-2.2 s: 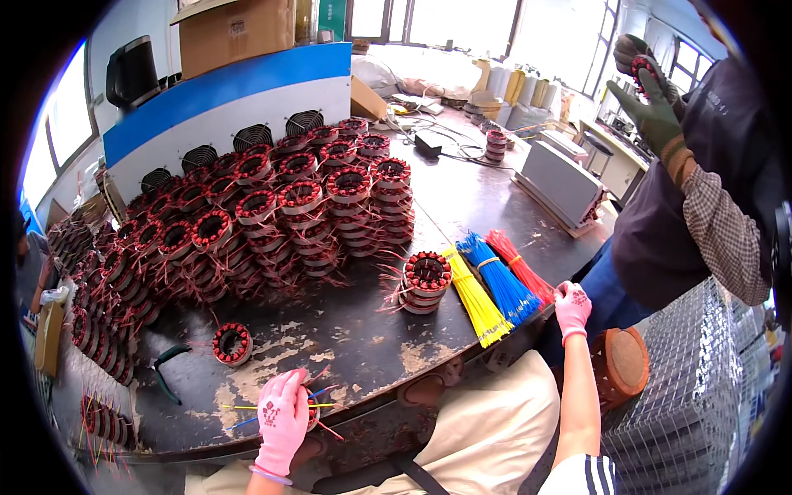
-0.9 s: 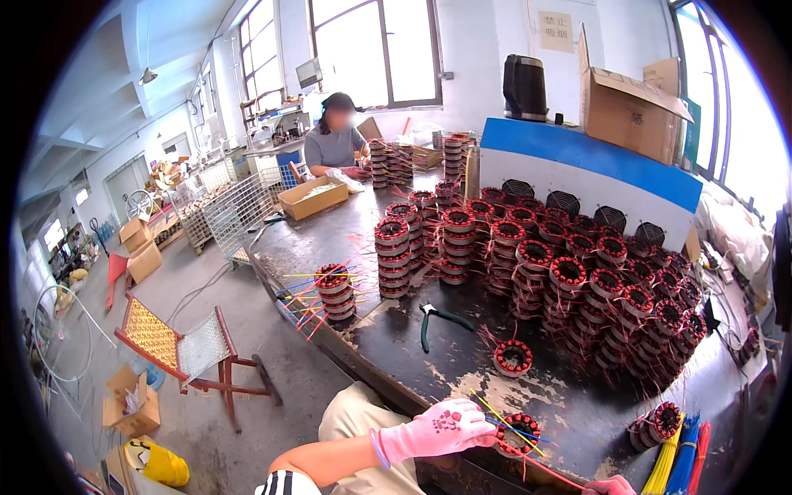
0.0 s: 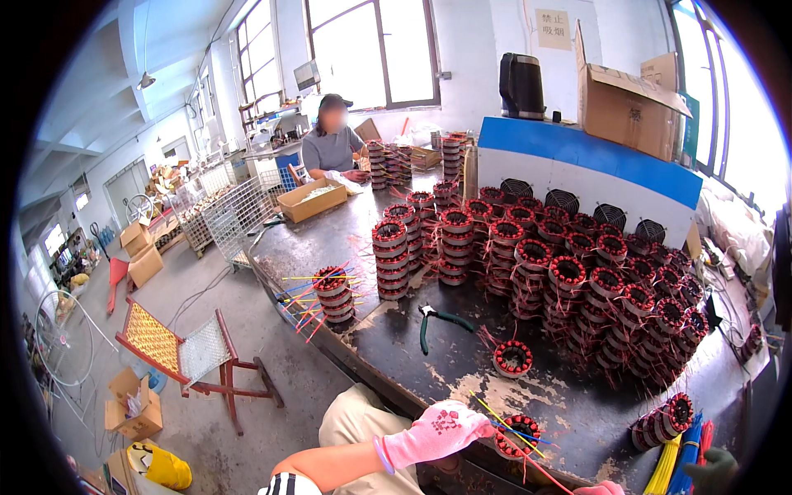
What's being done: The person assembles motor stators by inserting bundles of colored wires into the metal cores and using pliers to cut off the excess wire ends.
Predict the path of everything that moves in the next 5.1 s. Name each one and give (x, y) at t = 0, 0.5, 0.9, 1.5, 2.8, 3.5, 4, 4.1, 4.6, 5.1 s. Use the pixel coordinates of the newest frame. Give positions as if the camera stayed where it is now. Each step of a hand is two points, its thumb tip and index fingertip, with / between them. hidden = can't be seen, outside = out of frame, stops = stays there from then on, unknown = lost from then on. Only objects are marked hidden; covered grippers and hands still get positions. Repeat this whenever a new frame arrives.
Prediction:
single red wire: (551, 475) (553, 476) (445, 411) (463, 430) (462, 420) (473, 416) stops
left hand: (485, 433)/(482, 428) (482, 433)/(483, 421) (534, 467)/(553, 441) (528, 420)/(543, 407) (534, 442)/(540, 435) (535, 448)/(542, 441) (534, 450)/(541, 444) stops
right hand: outside/(577, 494) outside/(579, 493) (554, 465)/(553, 464) (549, 445)/(549, 445) (552, 444)/(553, 436) (551, 453)/(564, 436) (551, 452)/(556, 444) (546, 458)/(553, 443) (548, 451)/(557, 440) (546, 451)/(543, 457)

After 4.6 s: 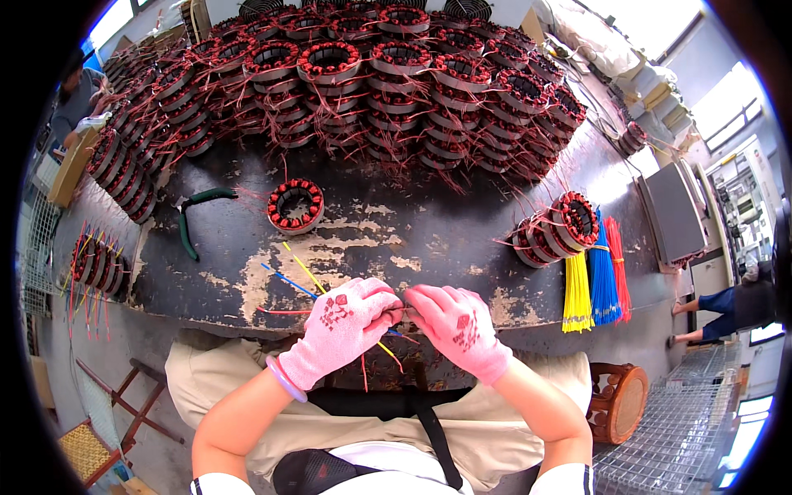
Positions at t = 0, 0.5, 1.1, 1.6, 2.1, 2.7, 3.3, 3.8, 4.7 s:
red-wound motor stator with colored leads: hidden hidden hidden hidden hidden hidden (359, 327) (370, 315) (362, 311)
green-handled cutting pliers: (192, 212) (192, 212) (192, 212) (192, 212) (192, 212) (192, 212) (192, 212) (192, 212) (234, 218)
single red wire: (286, 312) (288, 310) (289, 312) (286, 311) (288, 309) (287, 311) (271, 306) hidden hidden
left hand: (388, 317)/(394, 307) (394, 321)/(397, 312) (392, 321)/(396, 313) (388, 321)/(394, 315) (392, 321)/(395, 312) (392, 323)/(395, 313) (370, 309)/(376, 291) (371, 348)/(376, 279) (370, 332)/(359, 281)
right hand: (408, 312)/(413, 293) (406, 311)/(408, 316) (418, 321)/(416, 313) (469, 293)/(478, 307) (407, 317)/(405, 322) (412, 311)/(409, 326) (412, 318)/(390, 300) (415, 296)/(403, 278) (259, 206)/(248, 229)

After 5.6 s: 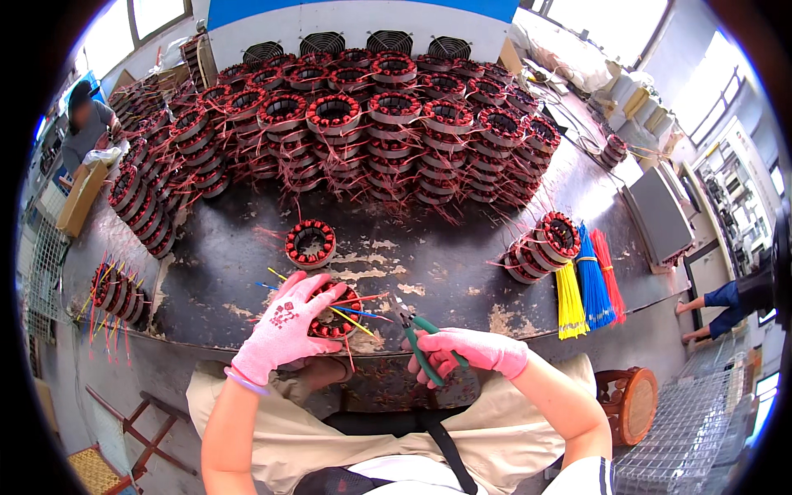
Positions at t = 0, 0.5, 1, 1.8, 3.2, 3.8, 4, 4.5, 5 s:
red-wound motor stator with colored leads: (335, 312) (329, 311) (340, 311) (340, 310) (335, 312) (207, 332) (180, 324) (192, 329) (175, 327)
green-handled cutting pliers: (418, 337) (414, 329) (423, 333) (422, 335) (412, 327) (260, 272) (208, 247) stops
left hand: (335, 348)/(340, 287) (335, 348)/(340, 286) (348, 343)/(334, 284) (356, 340)/(325, 289) (364, 329)/(314, 293) (242, 346)/(207, 300) (208, 341)/(172, 299) stops
right hand: (419, 341)/(406, 350) (414, 323)/(404, 340) (426, 331)/(412, 351) (426, 329)/(409, 351) (413, 314)/(399, 339) (265, 311)/(287, 254) (212, 269)/(229, 233) (363, 383)/(338, 337) (383, 323)/(367, 288)

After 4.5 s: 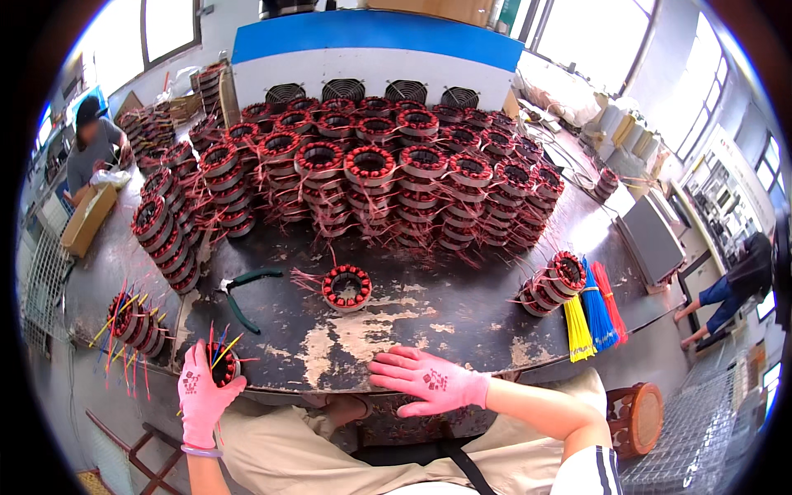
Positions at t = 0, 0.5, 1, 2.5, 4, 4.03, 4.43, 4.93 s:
red-wound motor stator with colored leads: (223, 366) (216, 359) (111, 301) (111, 308) stops
red-wound motor stator: (346, 288) (346, 288) (346, 288) (344, 295) (426, 362) (427, 361) (390, 367) (320, 373)
short stack of red-wound stators: (553, 283) (553, 283) (553, 283) (553, 283) (553, 283) (553, 283) (551, 281) (484, 299)
single yellow wire: hidden hidden hidden hidden (349, 382) (351, 382) (316, 385) (253, 385)
left hand: (239, 383)/(198, 341) (240, 383)/(196, 338) (122, 322)/(97, 281) (348, 325)/(346, 302) (418, 352)/(425, 338) (418, 351)/(423, 338) (387, 363)/(391, 353) (316, 373)/(321, 363)
right hand: (399, 414)/(373, 373) (414, 358)/(398, 326) (415, 367)/(401, 337) (525, 365)/(530, 351) (450, 363)/(451, 351) (449, 368)/(451, 357) (544, 300)/(570, 280) (468, 327)/(494, 281)

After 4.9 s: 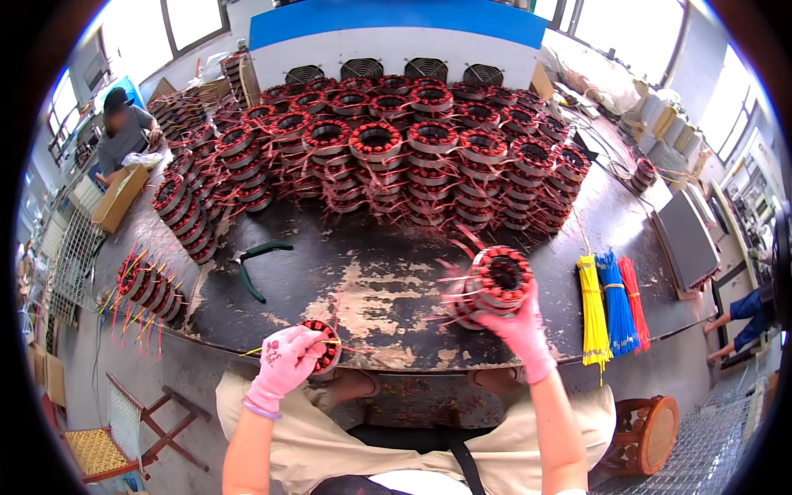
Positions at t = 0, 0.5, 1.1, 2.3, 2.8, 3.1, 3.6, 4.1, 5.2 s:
red-wound motor stator: (321, 346) (322, 348) (384, 347) (407, 354) (404, 360) (395, 349) (382, 332) (380, 331) (386, 333)
short stack of red-wound stators: (494, 286) (339, 237) (336, 228) stops
single yellow wire: (254, 351) (255, 351) (309, 333) (331, 344) (333, 340) (338, 341) stops
left hand: (316, 346)/(321, 337) (323, 348)/(326, 337) (383, 347)/(389, 337) (408, 329)/(415, 315) (417, 340)/(419, 329) (426, 345)/(429, 334) (432, 349)/(431, 339) (426, 349)/(430, 339) (430, 354)/(435, 345)
right hand: (478, 315)/(510, 268) (331, 263)/(368, 214) (509, 328)/(506, 318) (425, 328)/(423, 326) (446, 344)/(445, 333) (445, 339)/(444, 331) (441, 331)/(440, 330) (441, 346)/(437, 349) (453, 357)/(457, 352)

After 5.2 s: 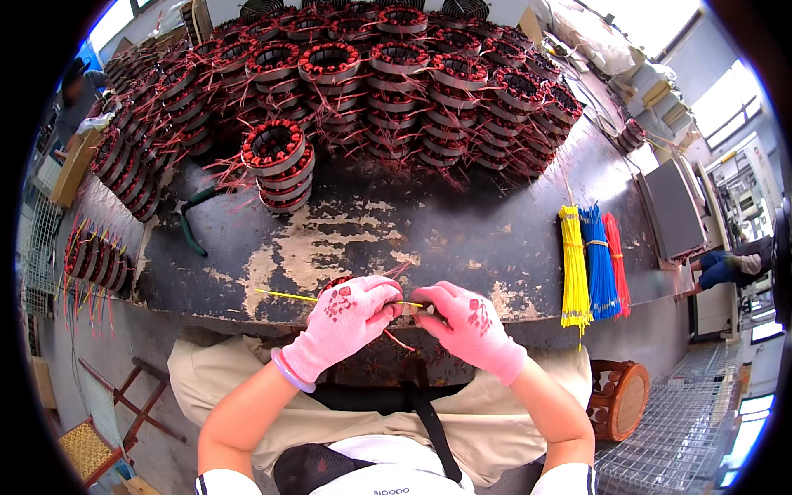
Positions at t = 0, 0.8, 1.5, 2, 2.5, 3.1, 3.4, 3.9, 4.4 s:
red-wound motor stator: (337, 286) (338, 285) (338, 285) (338, 285) (360, 318) (353, 318) (347, 314) (349, 314) (356, 313)
single yellow wire: (290, 296) (290, 293) (289, 293) (290, 293) (261, 297) (278, 299) (272, 299) (270, 298) (277, 296)
left hand: (389, 308)/(394, 299) (394, 314)/(397, 300) (391, 316)/(393, 304) (393, 317)/(392, 305) (358, 304)/(369, 288) (357, 291)/(364, 272) (350, 286)/(357, 268) (355, 286)/(361, 267) (361, 285)/(366, 268)
right hand: (415, 313)/(420, 307) (411, 315)/(414, 316) (403, 315)/(406, 313) (412, 320)/(420, 312) (398, 313)/(401, 305) (598, 321)/(599, 338) (595, 296)/(607, 299) (607, 292)/(612, 295) (614, 304)/(616, 310)

